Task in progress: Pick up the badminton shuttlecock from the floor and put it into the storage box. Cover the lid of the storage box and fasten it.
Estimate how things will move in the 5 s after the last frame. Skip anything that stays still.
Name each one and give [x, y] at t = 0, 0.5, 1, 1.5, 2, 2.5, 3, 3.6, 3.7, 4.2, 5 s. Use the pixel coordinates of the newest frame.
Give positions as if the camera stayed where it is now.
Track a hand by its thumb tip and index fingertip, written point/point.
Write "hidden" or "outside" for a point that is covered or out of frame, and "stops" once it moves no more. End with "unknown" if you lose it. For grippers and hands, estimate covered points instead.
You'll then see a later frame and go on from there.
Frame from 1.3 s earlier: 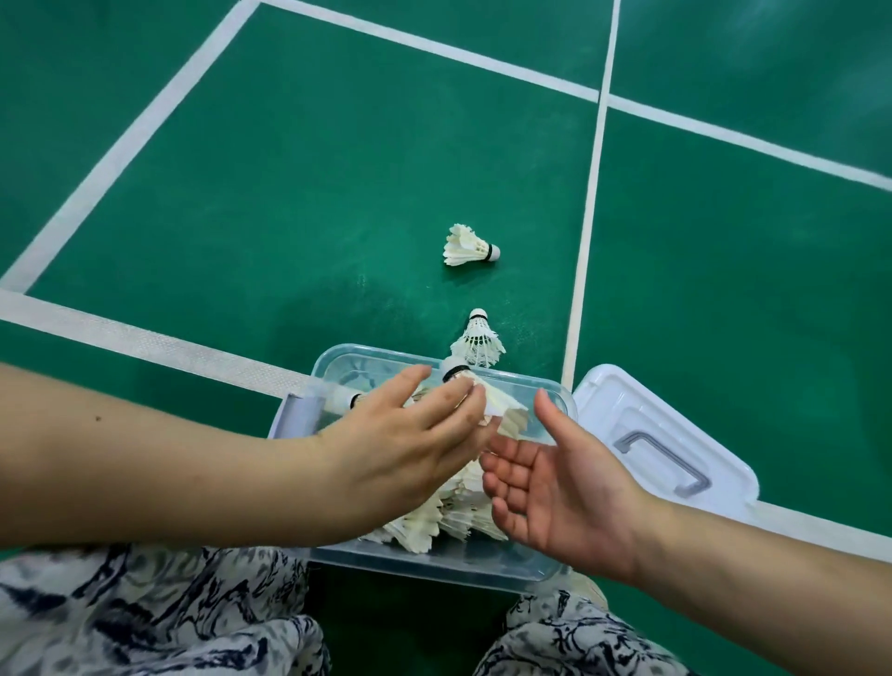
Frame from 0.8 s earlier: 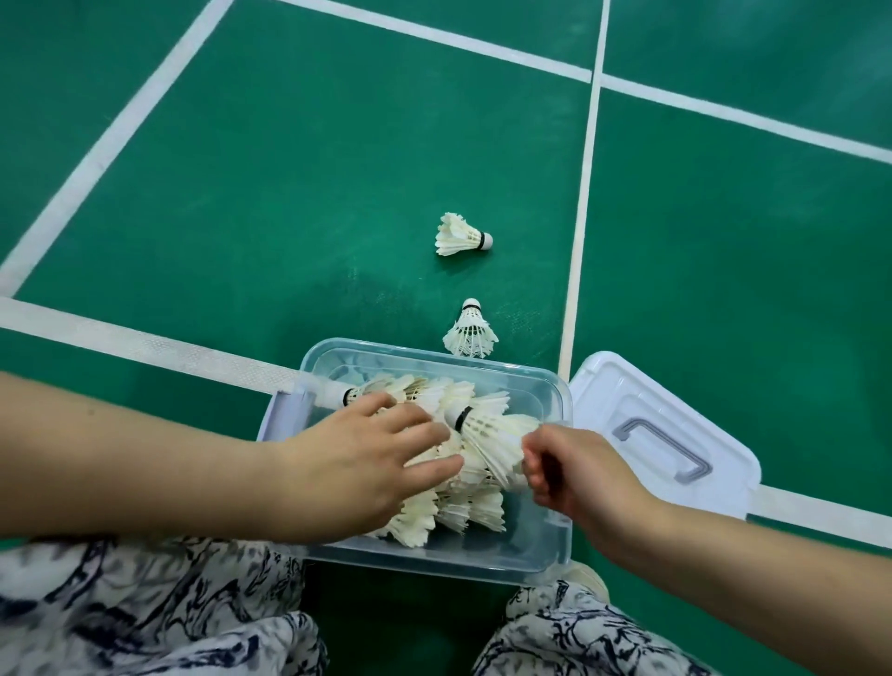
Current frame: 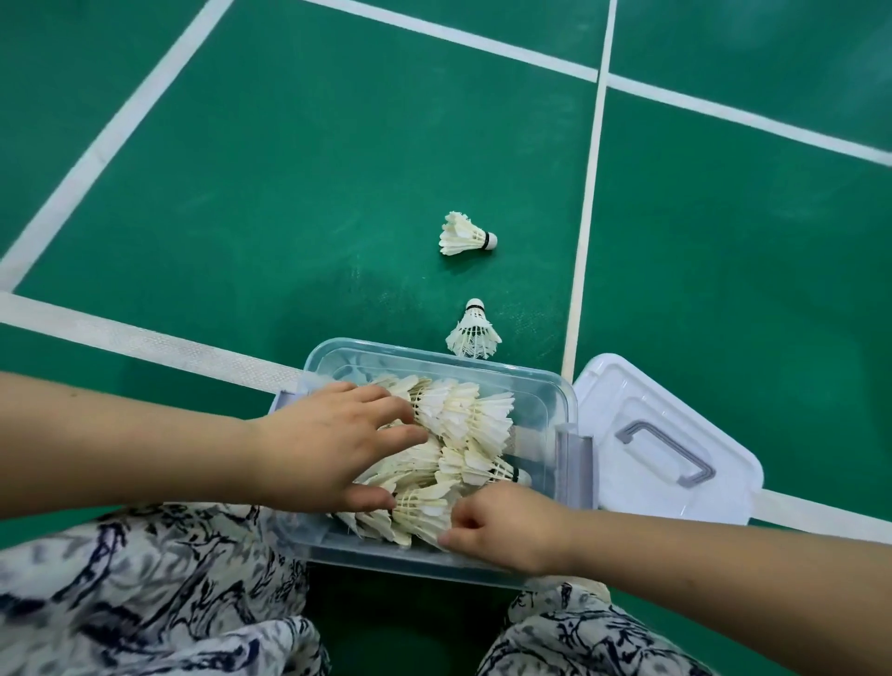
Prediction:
white shuttlecock: [474, 330] [474, 330] [466, 320] [485, 325] [483, 309] [510, 353] [496, 531] [463, 520] stops
cream feather shuttlecock: [466, 236] [466, 236] [471, 231] [478, 230] [484, 212] [498, 239] [507, 277] [510, 368] [513, 387] [523, 490] [485, 518]
left hand: [402, 505]/[426, 441] [468, 276]/[460, 266] [473, 253]/[473, 223] [476, 238]/[481, 231] [472, 221]/[482, 212] [466, 245]/[494, 236] [465, 280]/[502, 271] [482, 350]/[504, 357] [491, 363]/[510, 376] [517, 445]/[532, 450] [586, 397]/[595, 399]
right hand: [428, 529]/[468, 545] [496, 302]/[508, 313] [459, 322]/[483, 329] [507, 330]/[497, 325] [501, 300]/[496, 300] [541, 354]/[523, 356] [502, 518]/[484, 519] [510, 470]/[500, 482] [544, 422]/[550, 428] [533, 482]/[536, 491] [568, 445]/[572, 477]

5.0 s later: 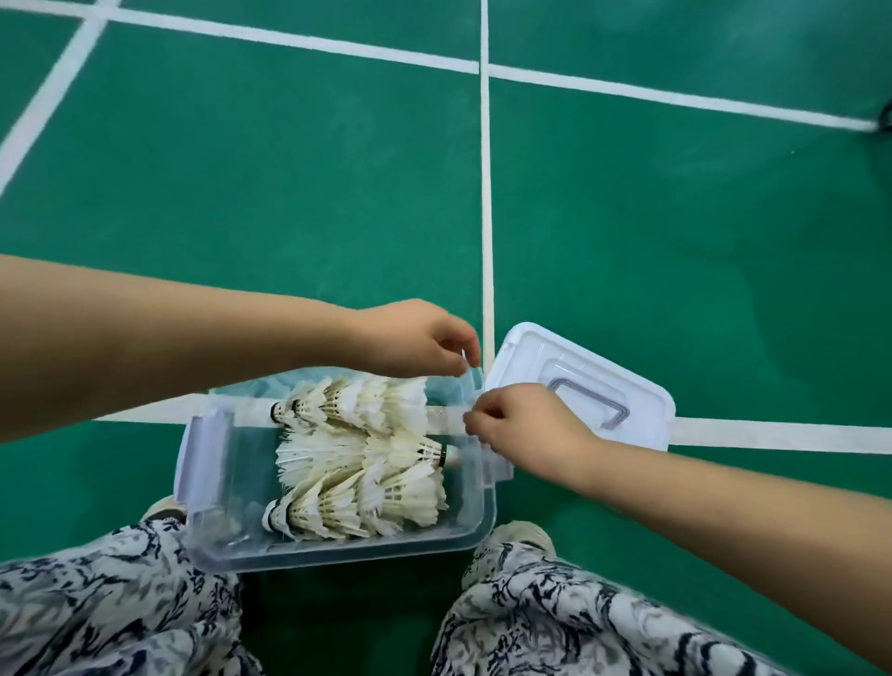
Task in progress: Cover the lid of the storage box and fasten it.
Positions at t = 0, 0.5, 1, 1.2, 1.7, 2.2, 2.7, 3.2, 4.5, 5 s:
white box lid with gray handle: [583, 404] [583, 404] [587, 411] [647, 339] [472, 288] [350, 444] [342, 459] [345, 457] [353, 453] [353, 453]
left hand: [470, 362]/[483, 362] [586, 348]/[579, 314] [574, 365]/[565, 337] [573, 340]/[569, 312] [428, 335]/[446, 277] [301, 485]/[336, 421] [285, 507]/[313, 449] [296, 502]/[306, 447] [248, 442]/[218, 455] [247, 441]/[213, 458]
right hand: [468, 409]/[478, 438] [589, 394]/[589, 378] [590, 386]/[586, 392] [641, 325]/[620, 333] [492, 263]/[478, 288] [363, 397]/[356, 418] [358, 426]/[339, 437] [367, 414]/[352, 396] [451, 404]/[474, 430] [455, 400]/[484, 425]

